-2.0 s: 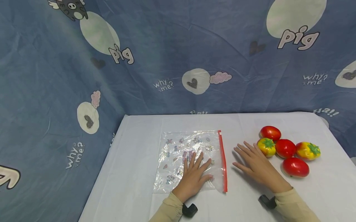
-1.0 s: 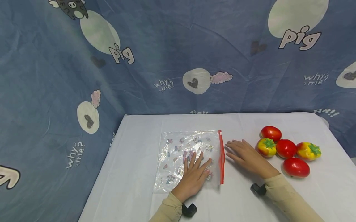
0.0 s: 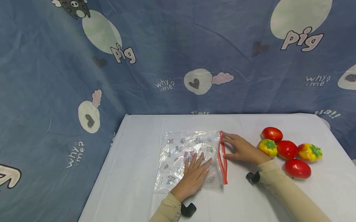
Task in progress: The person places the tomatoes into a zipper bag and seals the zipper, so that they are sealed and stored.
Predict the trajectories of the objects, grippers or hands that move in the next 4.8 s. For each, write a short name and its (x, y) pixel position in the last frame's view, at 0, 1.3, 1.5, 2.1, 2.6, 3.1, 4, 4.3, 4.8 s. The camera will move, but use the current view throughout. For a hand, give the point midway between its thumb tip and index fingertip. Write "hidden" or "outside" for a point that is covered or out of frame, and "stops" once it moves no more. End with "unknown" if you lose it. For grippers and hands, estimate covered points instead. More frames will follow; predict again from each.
left hand: (204, 163) (202, 163) (202, 162) (212, 157) (225, 164) (219, 164) (210, 160) (209, 158) (207, 156)

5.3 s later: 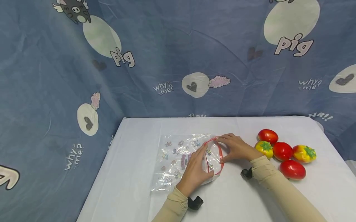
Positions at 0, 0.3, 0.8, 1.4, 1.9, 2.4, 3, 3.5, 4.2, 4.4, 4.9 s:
yellow-red tomato with green stem: (264, 150) (264, 150) (264, 150) (261, 150) (263, 151) (263, 151) (260, 151) (252, 151) (238, 151) (233, 151) (224, 152)
right hand: (211, 150) (211, 151) (216, 147) (245, 145) (252, 150) (253, 151) (249, 151) (244, 151) (231, 151) (226, 151) (218, 152)

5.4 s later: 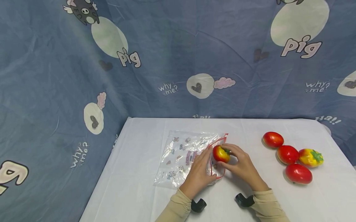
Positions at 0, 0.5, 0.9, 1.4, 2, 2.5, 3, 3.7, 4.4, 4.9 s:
yellow-red tomato with green stem: (221, 154) (218, 155) (214, 157) (215, 156) (212, 156) (213, 156) (206, 153) (201, 153) (195, 154) (193, 153)
right hand: (214, 155) (209, 156) (208, 156) (212, 158) (208, 157) (208, 156) (203, 155) (202, 155) (199, 153) unknown

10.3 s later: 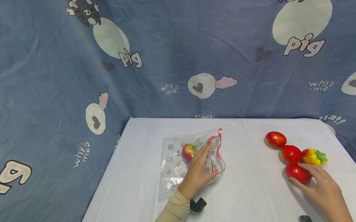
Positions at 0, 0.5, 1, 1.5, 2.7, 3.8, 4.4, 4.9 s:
red oval tomato: (298, 173) (287, 171) (276, 167) (261, 160) (231, 152) (217, 151) (213, 155) (211, 155)
right hand: (289, 172) (279, 170) (270, 165) (256, 160) (227, 152) (209, 151) (205, 155) (206, 155)

